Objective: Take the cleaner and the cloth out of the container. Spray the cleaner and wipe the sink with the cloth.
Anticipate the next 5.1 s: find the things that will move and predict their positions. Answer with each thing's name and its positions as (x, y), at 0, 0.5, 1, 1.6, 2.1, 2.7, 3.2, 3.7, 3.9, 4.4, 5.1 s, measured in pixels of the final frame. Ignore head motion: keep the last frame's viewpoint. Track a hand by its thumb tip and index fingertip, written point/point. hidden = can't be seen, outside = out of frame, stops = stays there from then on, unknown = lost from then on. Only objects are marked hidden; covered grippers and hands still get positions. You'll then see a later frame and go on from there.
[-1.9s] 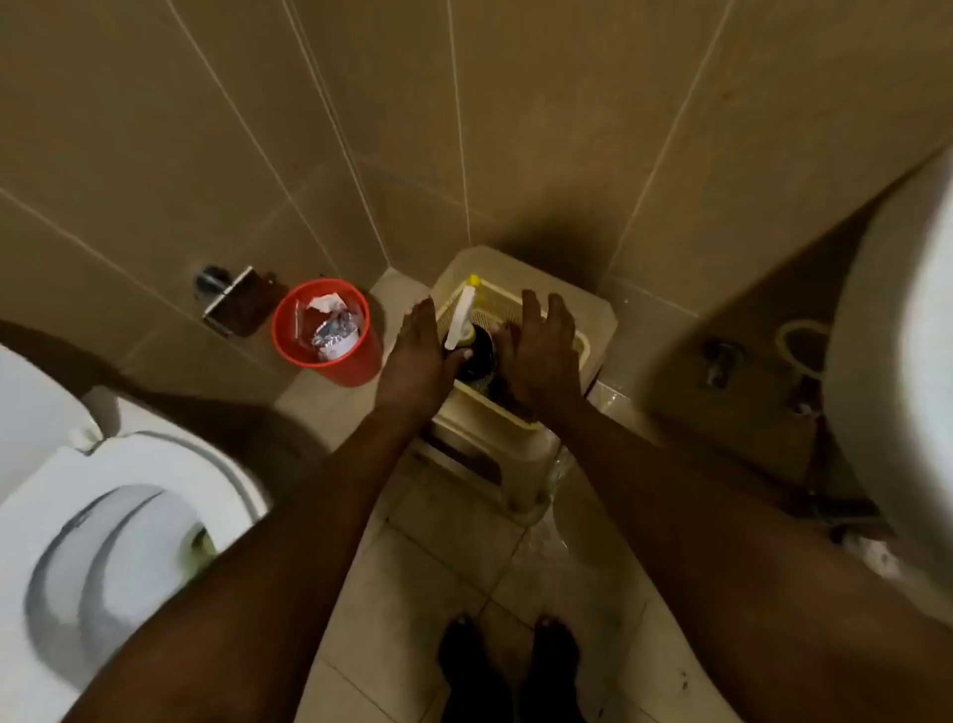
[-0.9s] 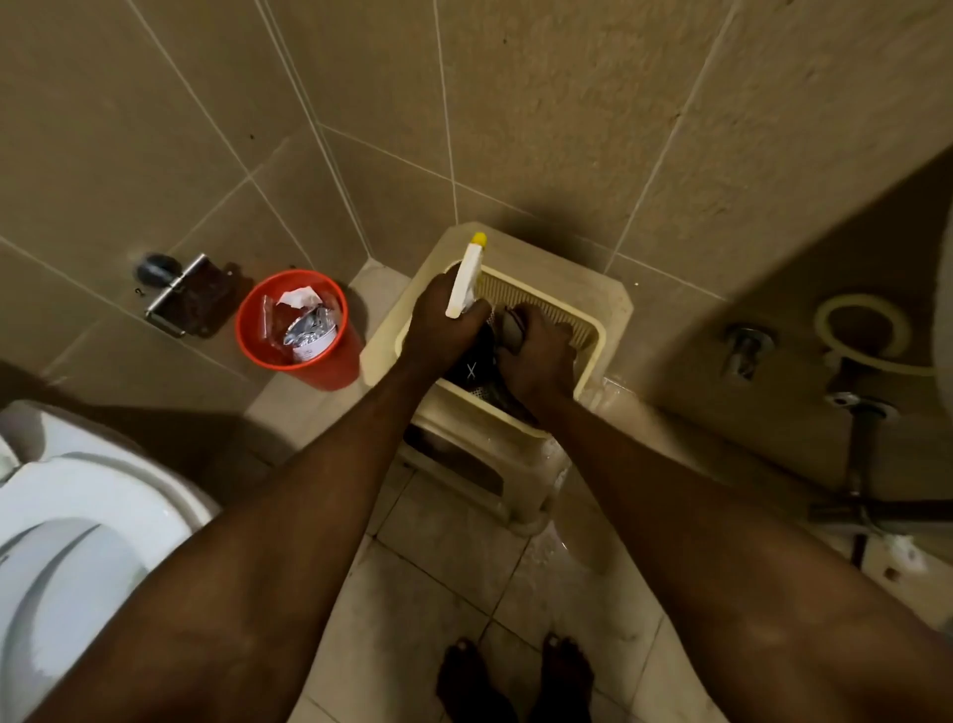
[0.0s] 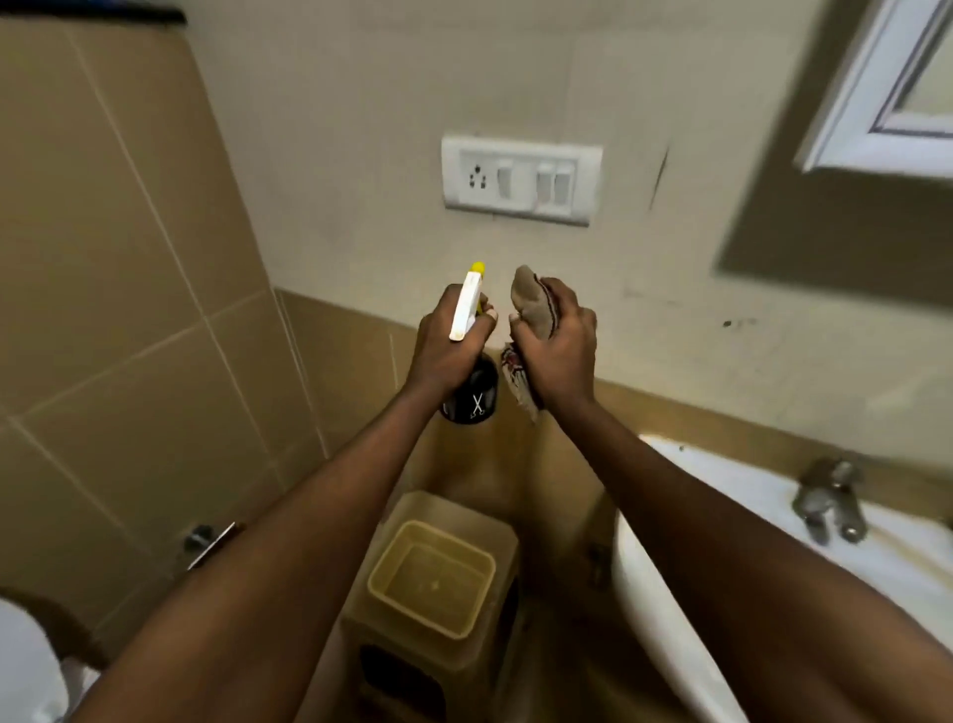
black spray bottle with white and yellow nozzle: (471, 386) (786, 243) outside outside (936, 710) (893, 662) (865, 655) (857, 657) (860, 656) (858, 671) (859, 697)
brown cleaning cloth: (527, 323) outside outside outside outside outside (939, 565) (919, 543) (878, 520) (889, 532) (948, 564)
left hand: (489, 314)/(484, 309) (860, 80)/(834, 83) outside outside outside/(933, 636) (915, 585)/(897, 593) (892, 582)/(872, 590) (873, 581)/(863, 588) (876, 580)/(863, 588) (929, 635)/(898, 631) (943, 679)/(914, 671)
right hand: (516, 321)/(541, 281) outside outside outside outside (936, 568)/(919, 522) (914, 563)/(892, 550) (900, 546)/(900, 524) (845, 531)/(837, 509) (867, 542)/(849, 519) (926, 575)/(908, 547)

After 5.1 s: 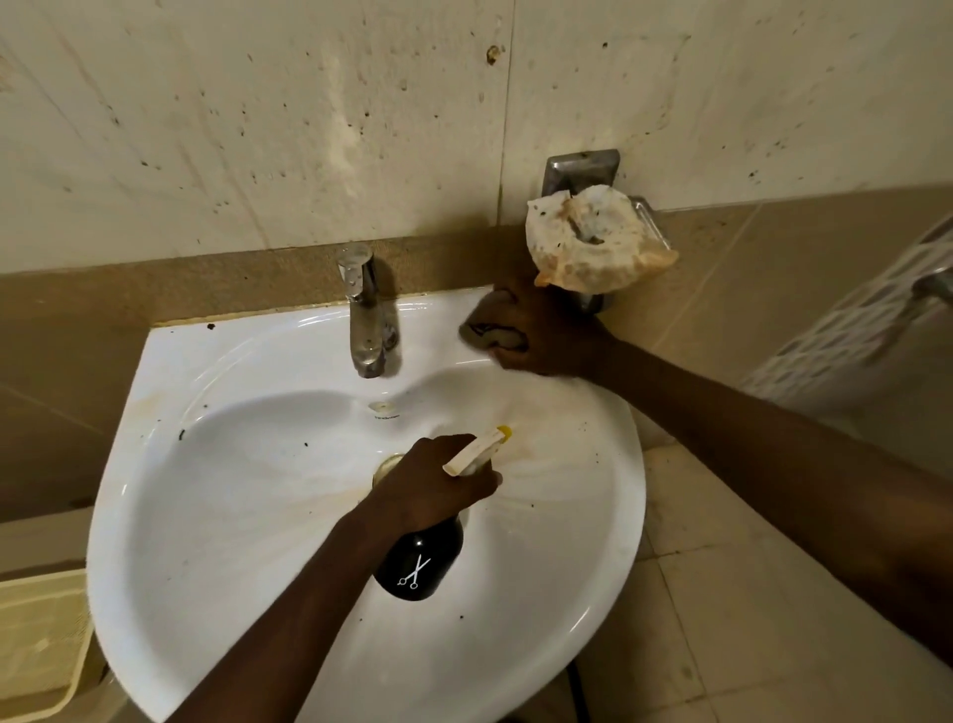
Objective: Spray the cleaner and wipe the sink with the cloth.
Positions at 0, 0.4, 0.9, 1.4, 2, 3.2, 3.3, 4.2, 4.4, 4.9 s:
black spray bottle with white and yellow nozzle: (421, 549) (422, 544) (448, 528) (466, 536) (453, 593) (393, 588) (401, 576) (417, 591) (397, 611) (360, 652)
brown cleaning cloth: (496, 335) (503, 331) (543, 364) (571, 393) (555, 364) (581, 443) (576, 387) (585, 445) (568, 462) (556, 471)
left hand: (501, 472)/(473, 482) (500, 470)/(480, 478) (527, 452)/(502, 461) (547, 467)/(524, 467) (555, 539)/(541, 543) (485, 507)/(462, 516) (494, 498)/(470, 504) (519, 541)/(497, 538) (518, 586)/(503, 570) (497, 634)/(485, 577)
right hand: (494, 351)/(486, 322) (504, 343)/(493, 314) (536, 372)/(530, 347) (573, 402)/(568, 380) (546, 384)/(549, 358) (566, 441)/(578, 430) (562, 392)/(575, 376) (576, 452)/(579, 431) (564, 472)/(581, 458) (557, 467)/(574, 457)

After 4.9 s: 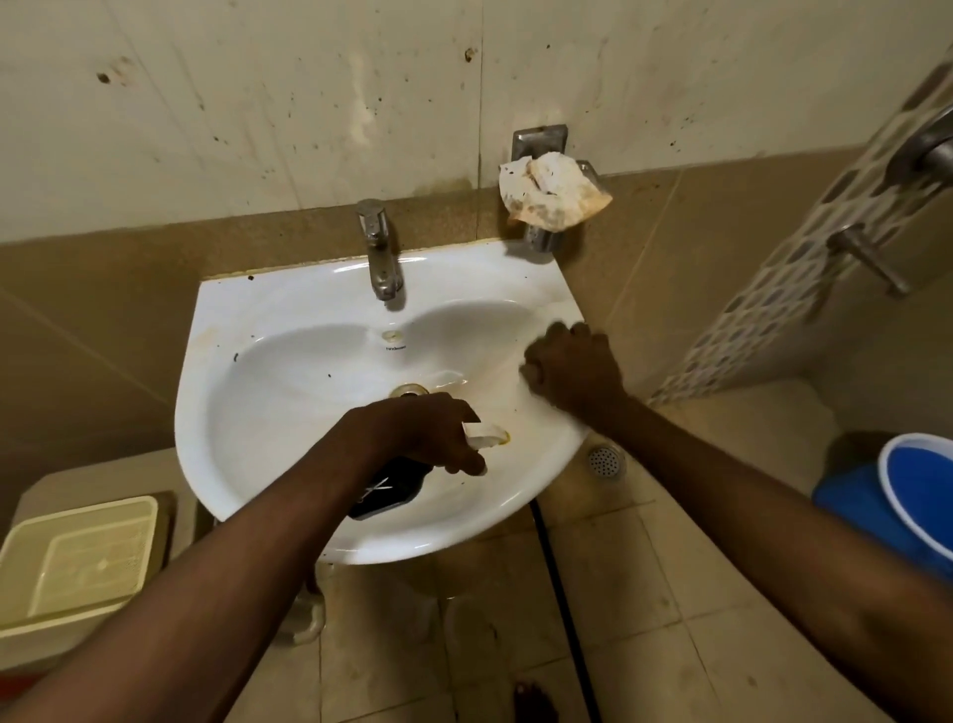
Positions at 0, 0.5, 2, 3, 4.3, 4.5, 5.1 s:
black spray bottle with white and yellow nozzle: (390, 483) (400, 483) (366, 483) (323, 526) (355, 555) (334, 556) (183, 619)
brown cleaning cloth: (532, 373) (538, 371) (492, 443) (527, 394) (528, 431) (528, 418) (466, 478)
left hand: (489, 462)/(479, 438) (503, 467)/(489, 451) (449, 468)/(437, 449) (427, 515)/(406, 505) (459, 551)/(455, 509) (437, 547)/(428, 514) (299, 578)/(299, 557)
right hand: (532, 368)/(546, 363) (538, 382)/(551, 372) (482, 448)/(499, 437) (516, 403)/(542, 406) (528, 431)/(538, 425) (527, 413)/(539, 414) (456, 480)/(470, 475)

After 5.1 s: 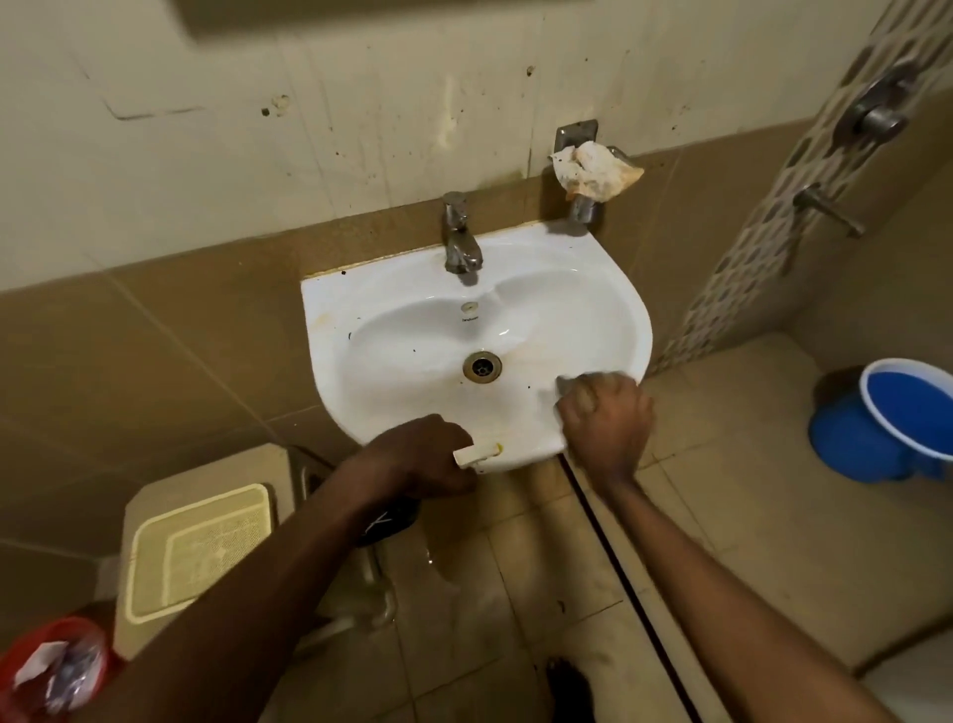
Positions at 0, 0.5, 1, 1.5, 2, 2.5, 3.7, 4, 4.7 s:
black spray bottle with white and yellow nozzle: (392, 514) (373, 535) (290, 536) (252, 512) (223, 485) (226, 450) (206, 376) (193, 374) (218, 330)
brown cleaning cloth: (573, 392) (499, 440) (471, 447) (382, 448) (342, 419) (331, 412) (304, 377) (310, 366) (323, 287)
left hand: (475, 471)/(463, 463) (469, 498)/(457, 484) (383, 486)/(368, 479) (350, 454)/(339, 448) (309, 414)/(293, 423) (299, 382)/(291, 381) (289, 328)/(282, 331) (282, 323)/(271, 324) (309, 276)/(285, 297)
right hand: (567, 393)/(574, 391) (501, 440)/(505, 436) (467, 461)/(460, 438) (385, 465)/(367, 448) (327, 433)/(332, 418) (320, 422)/(317, 406) (301, 373)/(305, 365) (303, 360)/(309, 348) (329, 287)/(336, 288)

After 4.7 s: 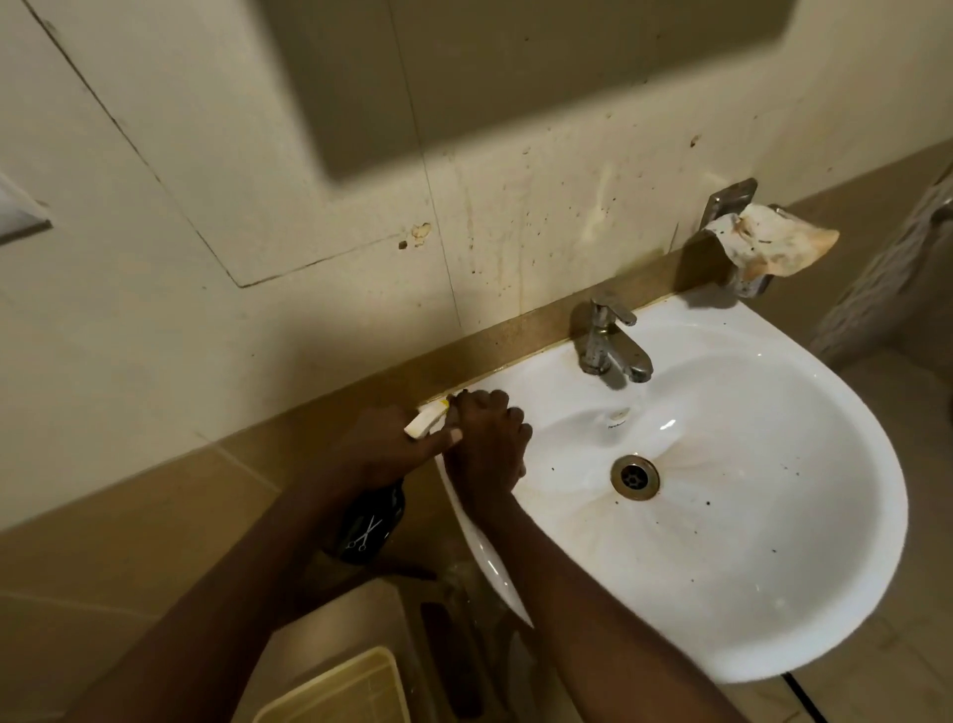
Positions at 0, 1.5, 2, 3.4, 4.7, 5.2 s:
black spray bottle with white and yellow nozzle: (368, 517) (432, 408) (462, 439) (606, 717) (661, 672) (723, 668)
brown cleaning cloth: (454, 417) (596, 368) hidden (530, 516) hidden hidden
left hand: (468, 430)/(430, 451) (540, 362)/(499, 365) (551, 367)/(523, 381) (656, 596)/(647, 613) (739, 598)/(719, 607) unknown
right hand: (462, 417)/(469, 417) (549, 357)/(553, 356) (523, 391)/(529, 384) (534, 542)/(507, 517) unknown

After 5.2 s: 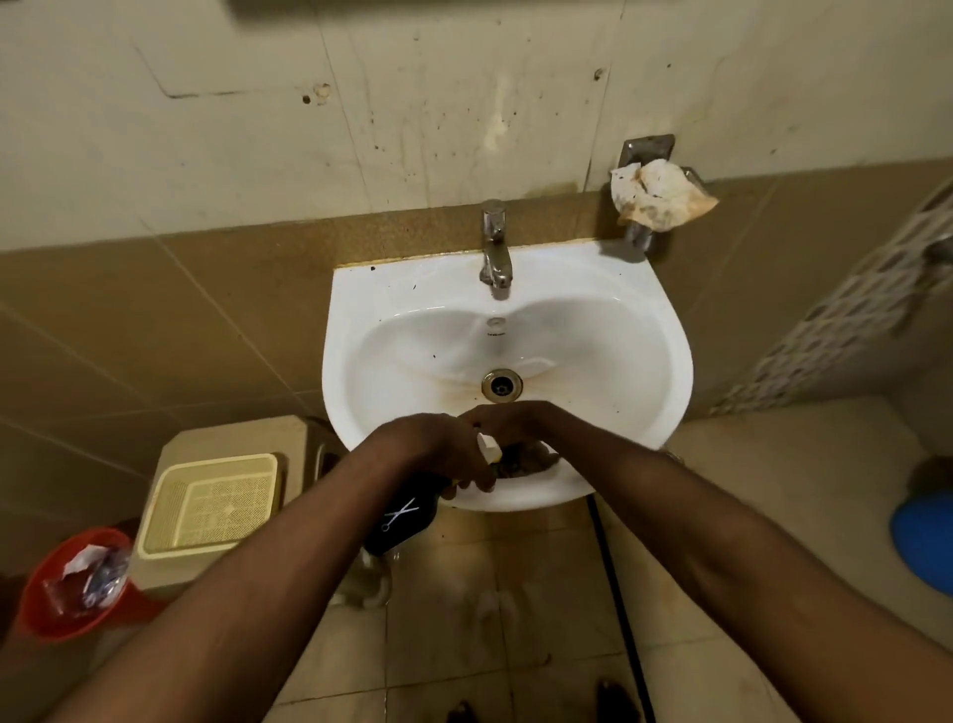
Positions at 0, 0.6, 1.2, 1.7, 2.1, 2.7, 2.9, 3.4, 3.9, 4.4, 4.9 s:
black spray bottle with white and yellow nozzle: (422, 476) (472, 486) (472, 417) (457, 416) (410, 393) (362, 372) (350, 369) (409, 370) (420, 373) (424, 368) (398, 379)
brown cleaning cloth: hidden (603, 448) (656, 370) (645, 331) (582, 418) (456, 398) (496, 343) (641, 325) (635, 338) (611, 310) (569, 325)

